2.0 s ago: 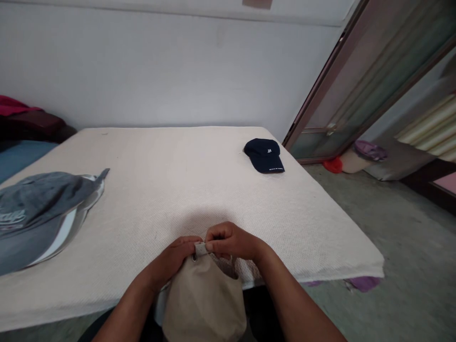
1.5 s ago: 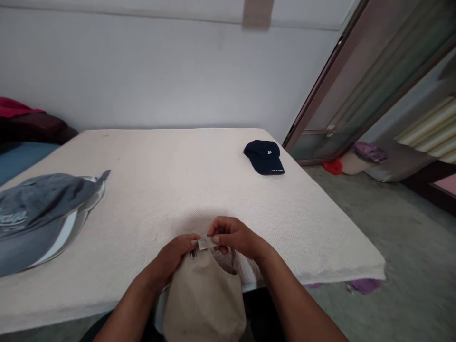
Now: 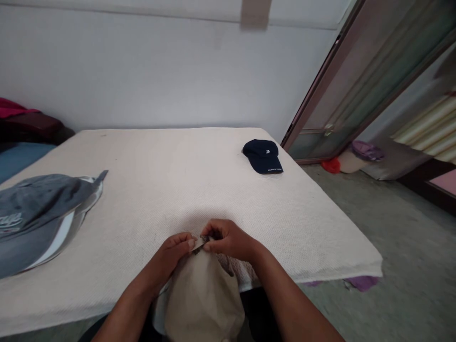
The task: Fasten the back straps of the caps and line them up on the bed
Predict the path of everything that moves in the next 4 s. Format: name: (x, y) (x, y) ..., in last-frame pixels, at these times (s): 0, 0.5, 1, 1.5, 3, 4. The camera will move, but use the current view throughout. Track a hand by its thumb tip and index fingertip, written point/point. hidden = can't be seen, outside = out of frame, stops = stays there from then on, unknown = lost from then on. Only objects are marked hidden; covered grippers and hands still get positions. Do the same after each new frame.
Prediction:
beige baseball cap: (204, 296) (205, 299) (206, 300) (205, 300) (203, 268) (199, 194)
left hand: (196, 241)/(190, 252) (202, 241)/(198, 252) (200, 242)/(193, 254) (200, 243)/(191, 255) (177, 229)/(187, 224) (159, 207)/(167, 203)
right hand: (206, 249)/(202, 240) (207, 254)/(202, 246) (205, 255)/(202, 245) (205, 255)/(202, 246) (225, 208)/(222, 214) (232, 195)/(224, 187)

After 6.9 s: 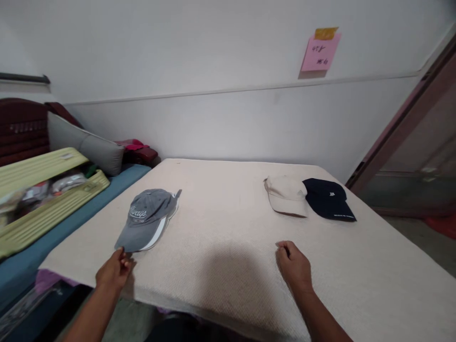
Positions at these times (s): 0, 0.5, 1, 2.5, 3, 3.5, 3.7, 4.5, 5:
grey cap with white lettering: (147, 217) (150, 212) (153, 206) (275, 266) (256, 279) (282, 301) (275, 296) (281, 315) (282, 323)
right hand: (281, 248)/(278, 246) (281, 248)/(277, 246) (282, 247)/(277, 246) (312, 243)/(300, 233) (319, 260)/(291, 255) (314, 273)/(297, 252) (313, 276)/(295, 256) (307, 245)/(301, 242) (271, 264)/(271, 263)

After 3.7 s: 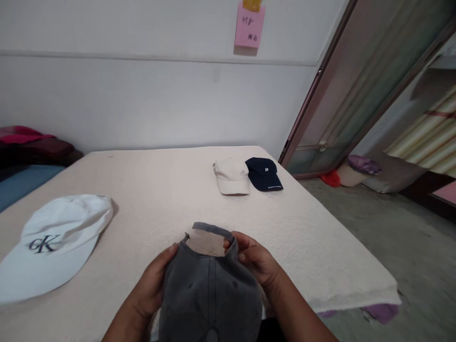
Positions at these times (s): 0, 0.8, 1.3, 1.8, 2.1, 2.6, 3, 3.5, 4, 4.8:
grey cap with white lettering: (212, 290) (219, 305) (220, 313) (219, 314) (220, 312) (219, 314) (216, 314) (216, 317) stops
left hand: (181, 247)/(189, 249) (201, 251)/(204, 256) (207, 256)/(212, 260) (206, 249)/(207, 255) (206, 250)/(209, 253) (204, 252)/(207, 256) (202, 253)/(202, 256) (202, 253)/(205, 252) (204, 254)/(206, 254) (203, 255)/(204, 256)
right hand: (241, 259)/(226, 244) (239, 228)/(235, 225) (208, 257)/(209, 255) (208, 251)/(211, 254) (215, 238)/(211, 249) (215, 250)/(213, 254) (210, 253)/(209, 257) (210, 252)/(213, 261) (209, 249)/(210, 251) (212, 257)/(212, 257)

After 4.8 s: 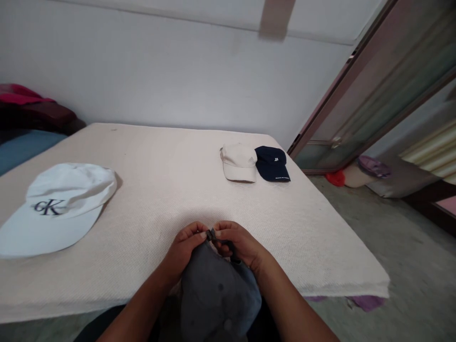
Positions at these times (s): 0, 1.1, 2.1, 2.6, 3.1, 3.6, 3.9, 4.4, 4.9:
left hand: (208, 233)/(208, 234) (210, 235)/(210, 239) (210, 235)/(204, 237) (209, 233)/(205, 243) (211, 236)/(213, 238) (211, 236)/(207, 244) (212, 234)/(212, 237) (215, 247)/(216, 245) (216, 244)/(215, 245)
right hand: (216, 236)/(216, 236) (216, 233)/(220, 238) (215, 236)/(217, 239) (212, 237)/(216, 240) (210, 244)/(208, 234) (214, 242)/(213, 235) (218, 238)/(218, 235) (227, 227)/(226, 226) (221, 240)/(220, 235)

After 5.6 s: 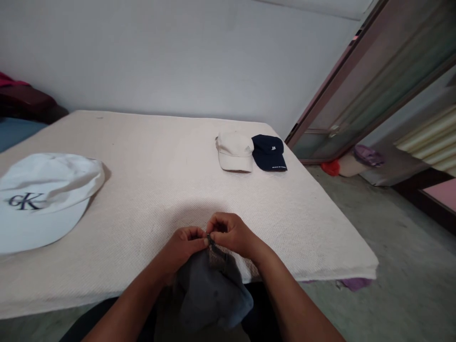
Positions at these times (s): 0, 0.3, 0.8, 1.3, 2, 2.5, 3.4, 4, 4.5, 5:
left hand: (211, 240)/(208, 243) (210, 240)/(208, 242) (212, 243)/(209, 243) (212, 241)/(205, 239) (210, 244)/(205, 243) (210, 242)/(204, 242) (210, 245)/(204, 245) (204, 237)/(206, 239) (203, 236)/(203, 238) (208, 232)/(210, 239)
right hand: (215, 237)/(210, 235) (214, 236)/(208, 234) (215, 238)/(210, 237) (216, 240)/(209, 237) (215, 240)/(208, 238) (213, 245)/(207, 236) (214, 249)/(208, 239) (214, 242)/(212, 232) stops

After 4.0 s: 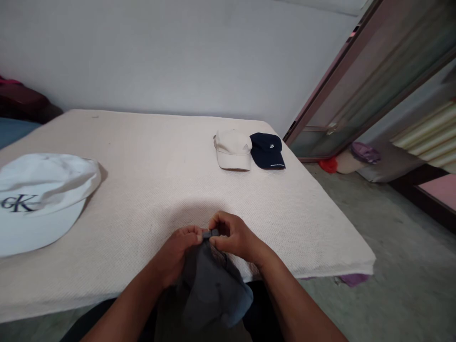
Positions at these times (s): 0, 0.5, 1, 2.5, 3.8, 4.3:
grey cap with white lettering: (212, 288) (212, 287) (213, 286) (210, 235) (218, 241) (224, 240)
left hand: (203, 237)/(205, 239) (202, 235)/(202, 238) (207, 232)/(209, 239) (170, 214)/(176, 207) (178, 222)/(180, 221) (190, 222)/(196, 198)
right hand: (213, 242)/(211, 232) (214, 243)/(211, 234) (214, 242)/(207, 233) (248, 182)/(246, 177) (251, 189)/(243, 176) (251, 191)/(244, 181)

